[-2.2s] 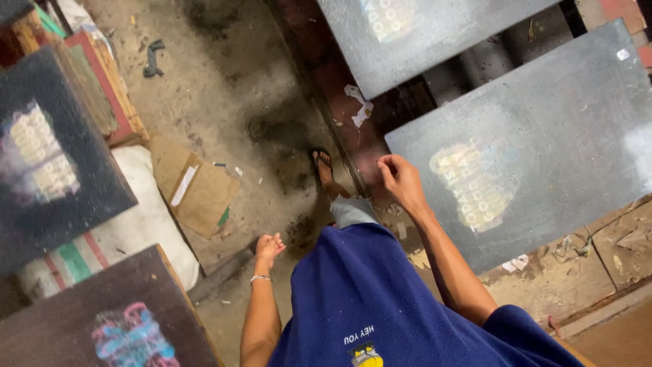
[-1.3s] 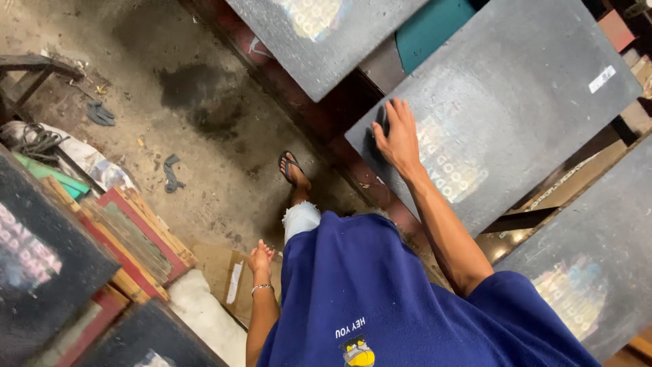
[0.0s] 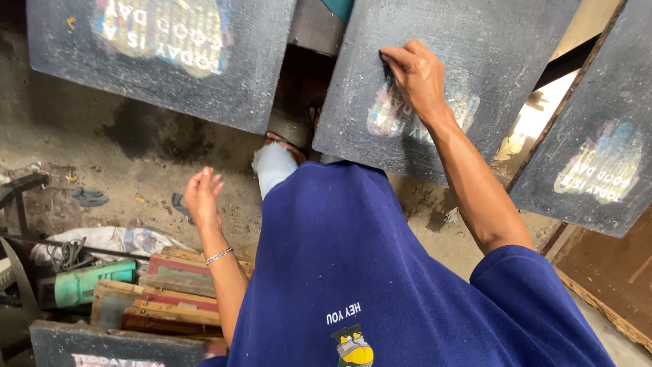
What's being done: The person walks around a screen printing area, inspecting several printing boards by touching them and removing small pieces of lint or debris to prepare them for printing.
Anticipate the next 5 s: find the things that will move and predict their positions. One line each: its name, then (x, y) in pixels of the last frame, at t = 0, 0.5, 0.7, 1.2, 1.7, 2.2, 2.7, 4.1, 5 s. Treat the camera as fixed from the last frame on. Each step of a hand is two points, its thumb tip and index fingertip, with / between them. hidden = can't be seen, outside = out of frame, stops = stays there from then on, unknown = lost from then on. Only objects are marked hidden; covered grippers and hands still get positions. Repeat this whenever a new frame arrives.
left hand: (207, 171)/(211, 171) (218, 162)/(221, 163) (213, 156)/(217, 156) (234, 141)/(238, 143) (235, 139)/(238, 142) (237, 150)/(240, 152) (226, 160)/(229, 161) (397, 60)/(397, 55) (382, 61)/(388, 50)
right hand: (385, 57)/(384, 51) (387, 51)/(387, 52) (391, 63)/(391, 68) (387, 54)/(387, 52) (386, 57)/(386, 49) (386, 58)/(396, 59) (379, 55)/(392, 51) (404, 57)/(404, 59) (388, 61)/(390, 61)

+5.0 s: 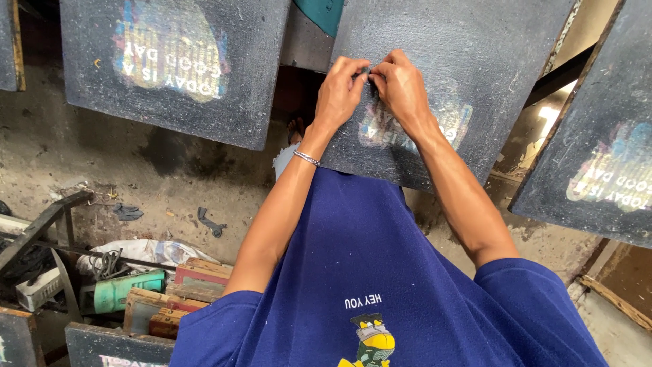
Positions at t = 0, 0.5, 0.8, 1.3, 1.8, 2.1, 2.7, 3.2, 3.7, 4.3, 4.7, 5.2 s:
small whitish scrap of debris: hidden hidden hidden (368, 75) (372, 90) (372, 85) (398, 53) (395, 93) (256, 83) (76, 71) hidden hidden
left hand: (363, 75)/(369, 64) (368, 83)/(370, 80) (372, 74)/(364, 81) (366, 72)/(361, 78) (371, 89)/(367, 97) (372, 84)/(370, 92) (399, 47)/(400, 58) (384, 109)/(375, 77) (283, 122)/(278, 101) (4, 161)/(10, 172) (61, 199)/(68, 200) (32, 178)/(42, 178)
right hand: (370, 74)/(374, 75) (377, 78)/(383, 88) (370, 72)/(372, 83) (369, 79)/(370, 73) (374, 93)/(371, 93) (375, 90)/(371, 92) (404, 55)/(400, 59) (400, 92)/(400, 87) (282, 112)/(281, 112) (58, 69)/(57, 65) (99, 60)/(110, 62) (111, 69)/(118, 68)

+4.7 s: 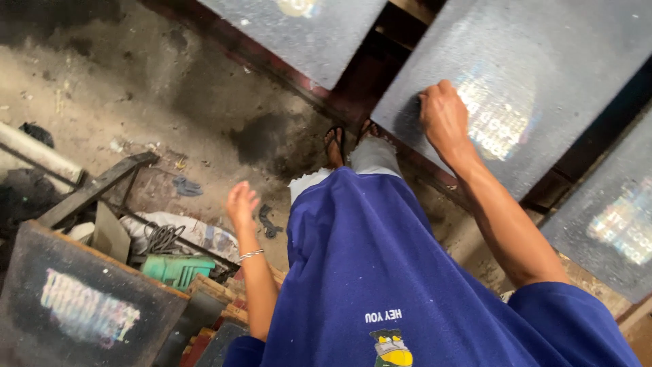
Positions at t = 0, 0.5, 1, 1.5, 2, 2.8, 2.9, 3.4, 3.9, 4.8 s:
small whitish scrap of debris: hidden hidden hidden hidden (486, 138) (470, 134) stops
left hand: (246, 184)/(243, 185) (257, 162)/(251, 162) (266, 156)/(258, 153) (316, 82)/(307, 66) (311, 68)/(314, 64) (316, 64)/(316, 60) (316, 66)/(316, 63) (316, 61)/(309, 72) (308, 66)/(303, 73) (295, 44)/(289, 52)
right hand: (423, 97)/(429, 101) (426, 107)/(428, 107) (450, 95)/(458, 97) (420, 129)/(424, 130) (472, 126)/(480, 127) (468, 133)/(475, 134) stops

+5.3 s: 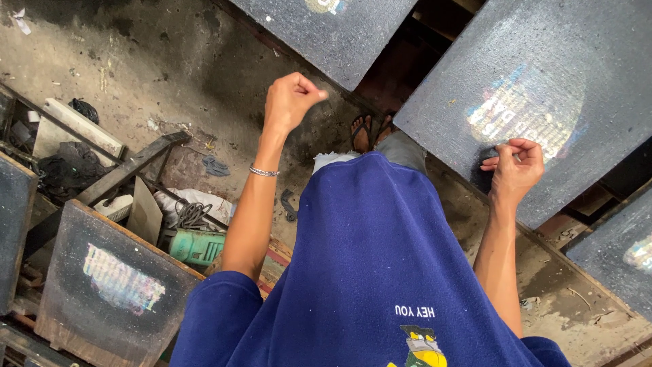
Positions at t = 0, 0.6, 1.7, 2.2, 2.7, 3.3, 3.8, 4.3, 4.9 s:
left hand: (325, 93)/(315, 97) (335, 42)/(332, 11) (331, 53)/(322, 19) (332, 42)/(330, 13) (330, 45)/(333, 21) (333, 50)/(327, 17) (335, 38)/(342, 27) (319, 44)/(336, 38) (327, 50)/(325, 41)

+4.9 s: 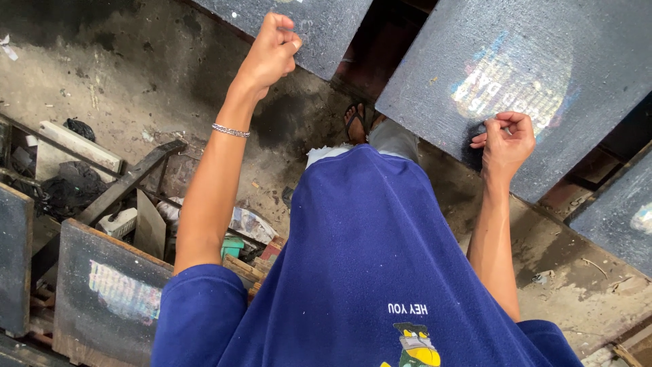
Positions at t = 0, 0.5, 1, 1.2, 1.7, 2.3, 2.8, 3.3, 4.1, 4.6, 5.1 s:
left hand: (295, 40)/(292, 31) (314, 38)/(299, 32) (307, 27)/(302, 43) (294, 19)/(301, 20) (286, 57)/(290, 76) (296, 77)/(290, 62) (307, 31)/(304, 24) (326, 81)/(326, 68) (327, 84)/(324, 69) (321, 79)/(321, 80) (319, 76)/(321, 84)
right hand: (491, 120)/(498, 120) (492, 119)/(498, 120) (499, 127)/(503, 124) (498, 136)/(498, 131) (448, 157)/(450, 143) (433, 137)/(420, 128) (432, 134)/(423, 124) (433, 135)/(422, 123) (431, 135)/(425, 123) (429, 135)/(425, 124) (390, 116)/(383, 108)

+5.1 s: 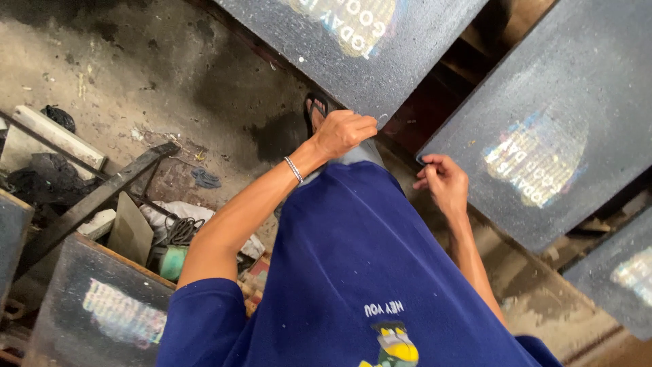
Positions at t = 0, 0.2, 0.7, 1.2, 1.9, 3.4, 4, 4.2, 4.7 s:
left hand: (374, 126)/(372, 132) (371, 121)/(368, 127) (373, 125)/(364, 125) (353, 104)/(356, 107) outside outside outside outside outside
right hand: (430, 168)/(424, 160) (437, 161)/(436, 149) (440, 162)/(440, 151) (447, 153)/(454, 144) outside/(193, 6) outside outside outside outside

